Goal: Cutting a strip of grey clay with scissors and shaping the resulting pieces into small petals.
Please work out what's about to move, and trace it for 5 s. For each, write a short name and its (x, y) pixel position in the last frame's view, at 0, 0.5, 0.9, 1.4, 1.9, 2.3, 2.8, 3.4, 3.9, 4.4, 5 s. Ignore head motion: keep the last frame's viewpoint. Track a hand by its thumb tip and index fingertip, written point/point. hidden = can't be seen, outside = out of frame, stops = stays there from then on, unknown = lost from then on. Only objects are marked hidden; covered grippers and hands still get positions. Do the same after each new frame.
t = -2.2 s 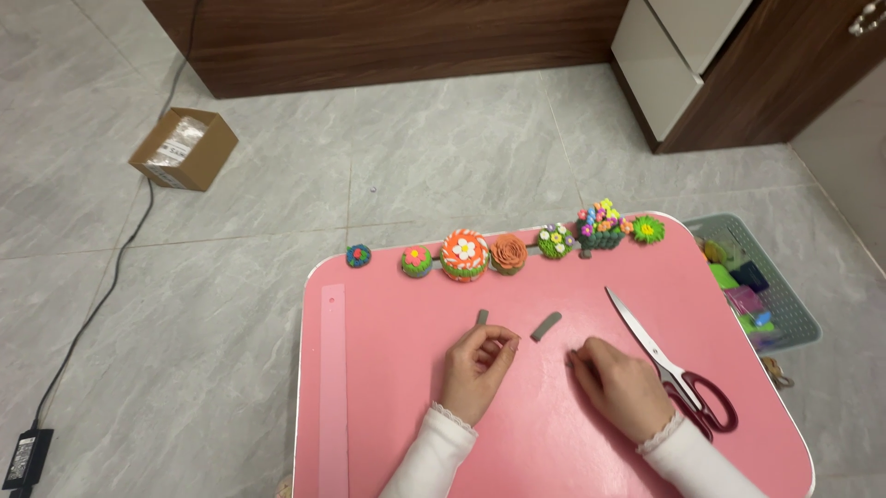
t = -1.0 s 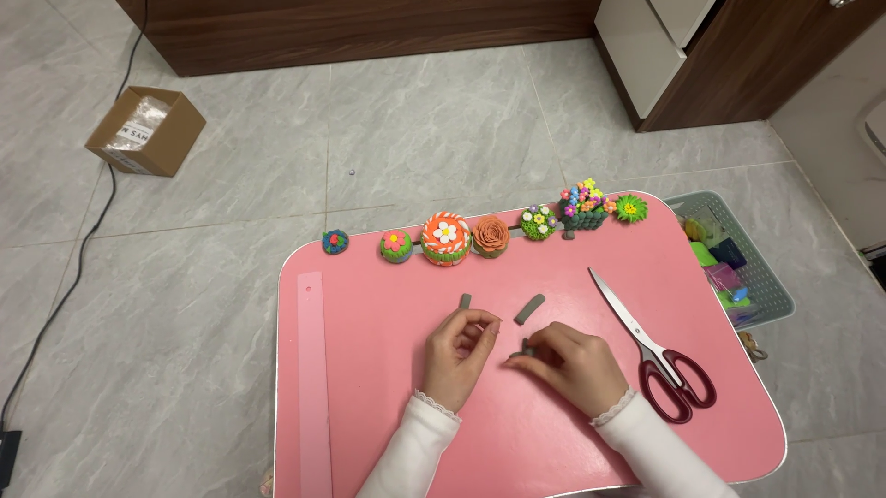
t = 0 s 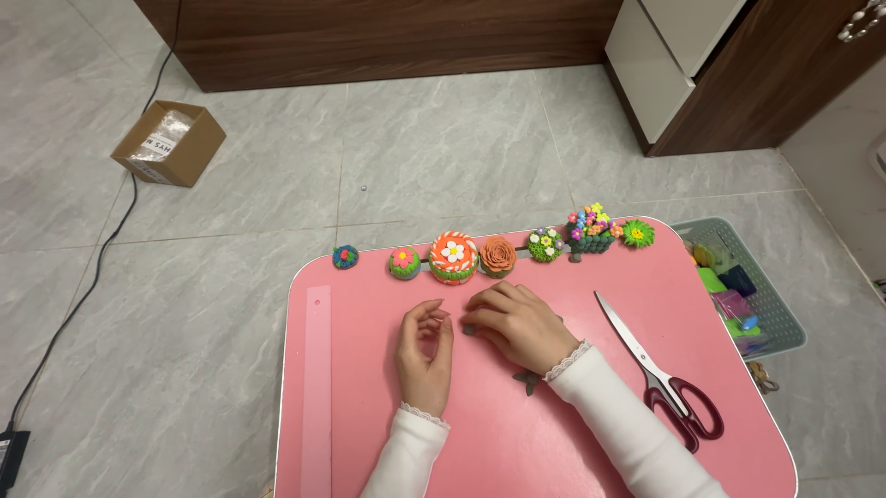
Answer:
red-handled scissors: (659, 379) (659, 379) (657, 376) (665, 383) (601, 390) (576, 392) (573, 394) (591, 397) (579, 401) (576, 402) (584, 401)
long grey clay strip: (471, 328) (539, 315) stops
left hand: (444, 321)/(441, 304) (495, 342)/(491, 332) (487, 342)/(482, 325) (485, 337)/(479, 321) (488, 327)/(484, 310) (486, 334)/(492, 319) (480, 335)/(492, 326) (469, 320)/(471, 306) (475, 331)/(478, 315) (476, 335)/(480, 319) (462, 313)/(470, 316)
right hand: (472, 328)/(462, 321) (571, 368)/(566, 350) (663, 415)/(666, 398) (685, 430)/(697, 399) (636, 431)/(588, 396) (606, 430)/(570, 398) (603, 440)/(568, 406) (623, 434)/(580, 410) (607, 439)/(570, 413) (601, 442)/(568, 410) (611, 443)/(575, 409)

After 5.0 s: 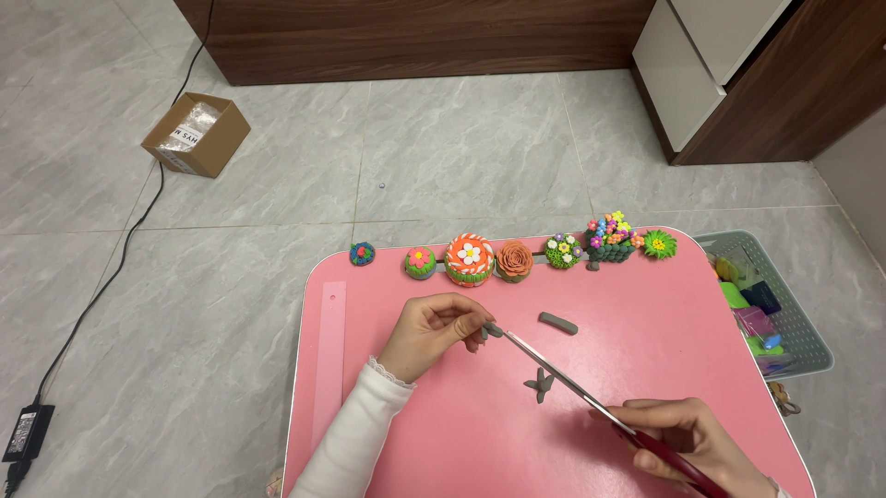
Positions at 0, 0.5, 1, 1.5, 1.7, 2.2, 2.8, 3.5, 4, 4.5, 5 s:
red-handled scissors: (604, 412) (592, 412) (592, 411) (645, 404) (685, 392) (682, 377) stops
short grey clay piece: (490, 331) (498, 340) (498, 341) (488, 319) (479, 313) (492, 323) (527, 358) (539, 365) stops
left hand: (483, 316)/(491, 319) (493, 328)/(497, 330) (494, 330)/(497, 331) (477, 316)/(481, 311) (469, 315)/(473, 305) (479, 329)/(489, 310) (519, 355)/(537, 339) (533, 361)/(537, 347) (528, 356)/(534, 351) (537, 361)/(540, 353) (546, 376)/(546, 354)
right hand: (630, 457)/(593, 420) (615, 458)/(585, 413) (617, 459)/(587, 413) (649, 445)/(639, 401) (696, 434)/(700, 403) (693, 418)/(705, 391) (573, 399)/(573, 362) (547, 367)/(541, 360) (538, 376)/(538, 361) (549, 363)/(545, 359) (552, 359)/(551, 364)

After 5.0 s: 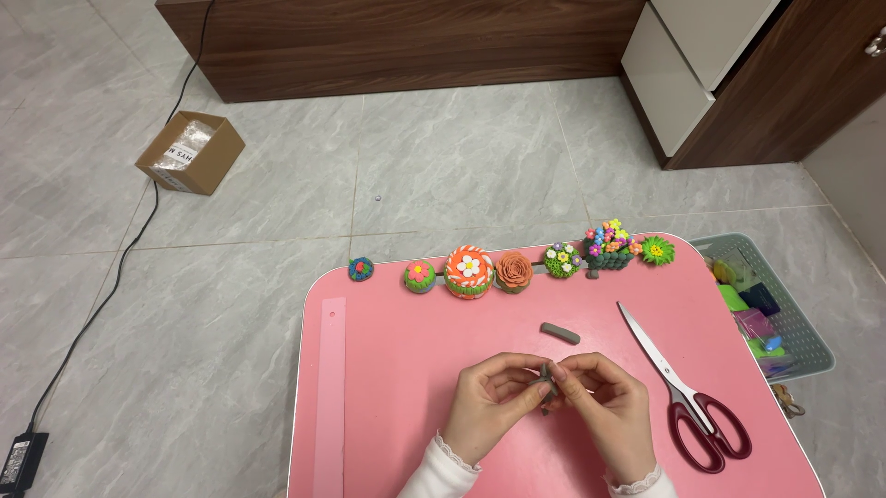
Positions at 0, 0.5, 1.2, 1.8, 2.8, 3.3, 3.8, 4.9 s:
short grey clay piece: (547, 375) (551, 373) (548, 392) (551, 398) (552, 396) (552, 396) (551, 395) (546, 390)
grey four-petal clay piece: (545, 407) (545, 407) (587, 396) (571, 400) (557, 394) stops
left hand: (549, 389)/(548, 366) (550, 386)/(541, 357) (551, 408)/(541, 380) (546, 400)/(550, 395) (547, 398)/(550, 393) (545, 398)/(550, 394) (547, 400)/(549, 388) (510, 363)/(519, 359)
right hand: (554, 371)/(553, 376) (569, 377)/(549, 364) (603, 410)/(589, 394) (579, 412)/(571, 397) (572, 405)/(562, 392) (570, 404)/(560, 393) (566, 407)/(564, 392) (547, 401)/(540, 388)

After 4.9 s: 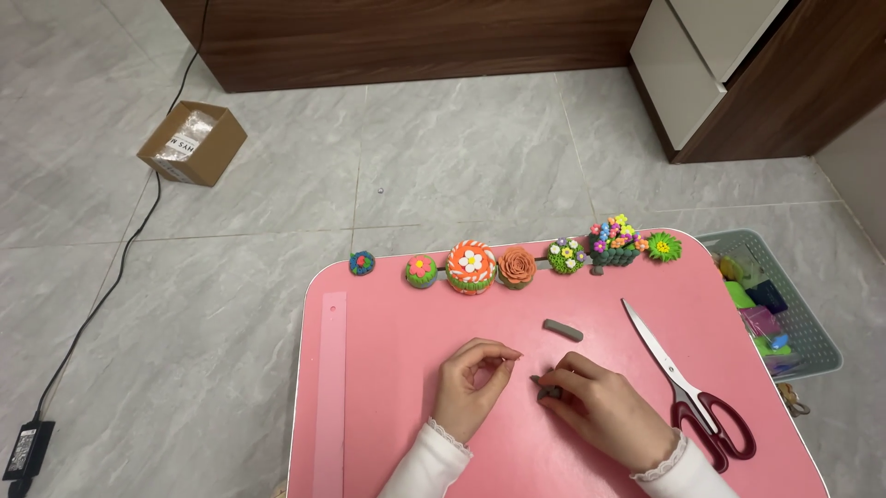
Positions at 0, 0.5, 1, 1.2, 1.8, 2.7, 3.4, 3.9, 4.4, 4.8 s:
short grey clay piece: (545, 389) (542, 386) (539, 375) (540, 370) (535, 372) (533, 372) (531, 376) (532, 378) (542, 375) (539, 386)
grey four-petal clay piece: (551, 391) (547, 389) (545, 377) (544, 372) (541, 373) (538, 373) (535, 380) (536, 382) (546, 378) (543, 388)
left hand: (510, 362)/(518, 357) (511, 364)/(523, 361) (509, 366)/(522, 361) (510, 365)/(522, 360) (510, 365)/(521, 360) (510, 366)/(522, 361) (515, 366)/(524, 359) (515, 367)/(523, 360) (532, 382)/(534, 366) (529, 370)/(531, 356)
right hand: (547, 400)/(539, 386) (546, 393)/(541, 384) (546, 384)/(542, 372) (541, 378)/(536, 375) (533, 387)/(539, 364) (536, 384)/(531, 362) (529, 381)/(527, 380) (536, 381)/(533, 380) (557, 368)/(550, 361) (548, 375)/(544, 369)

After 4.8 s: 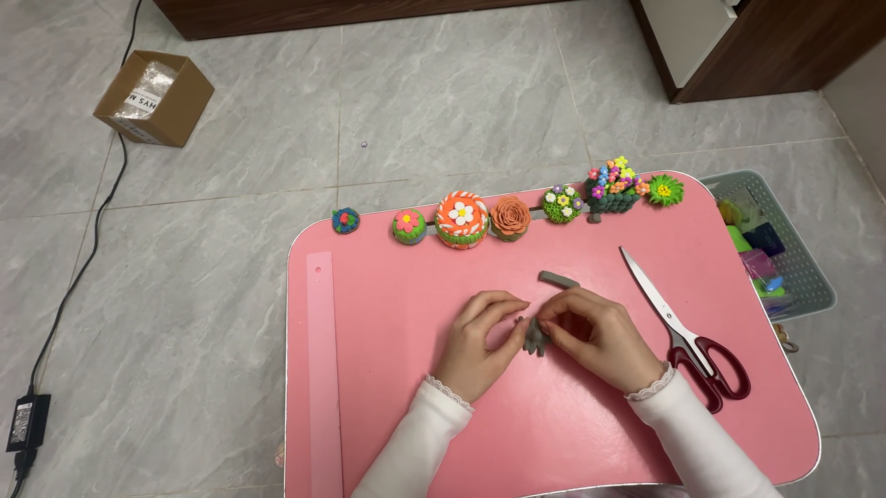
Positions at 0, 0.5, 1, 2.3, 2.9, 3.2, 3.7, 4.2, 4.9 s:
short grey clay piece: (534, 338) (533, 341) (533, 334) (516, 322) (521, 319) (519, 319) (518, 315) (513, 323) (515, 326)
grey four-petal clay piece: (539, 339) (538, 343) (538, 336) (520, 326) (526, 320) (523, 321) (521, 316) (518, 323) (519, 326)
left hand: (524, 322)/(526, 308) (527, 328)/(526, 323) (523, 330)/(523, 323) (483, 305)/(488, 292) (484, 307)/(493, 297) (483, 307)/(493, 297) (494, 309)/(499, 298) (505, 307)/(513, 299) (510, 314)/(509, 306)
right hand: (543, 326)/(539, 320) (539, 330)/(534, 321) (545, 327)/(538, 318) (523, 327)/(517, 324) (516, 326)/(518, 312) (520, 325)/(527, 321) (518, 321)/(525, 313) (521, 308)/(518, 296) (528, 320)/(525, 312)

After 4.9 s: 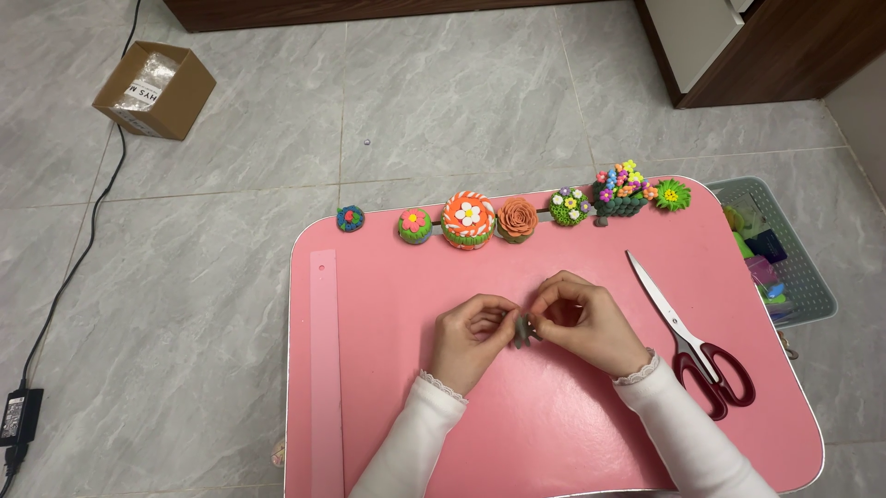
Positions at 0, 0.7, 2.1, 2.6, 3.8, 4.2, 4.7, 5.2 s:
short grey clay piece: (522, 329) (524, 324) (514, 312) stops
grey four-petal clay piece: (526, 329) (530, 324) (517, 313) stops
left hand: (518, 317)/(516, 309) (509, 313)/(507, 305) (499, 308)/(505, 311) stops
right hand: (535, 324)/(532, 315) (540, 314)/(539, 310) (523, 327)/(515, 319) stops

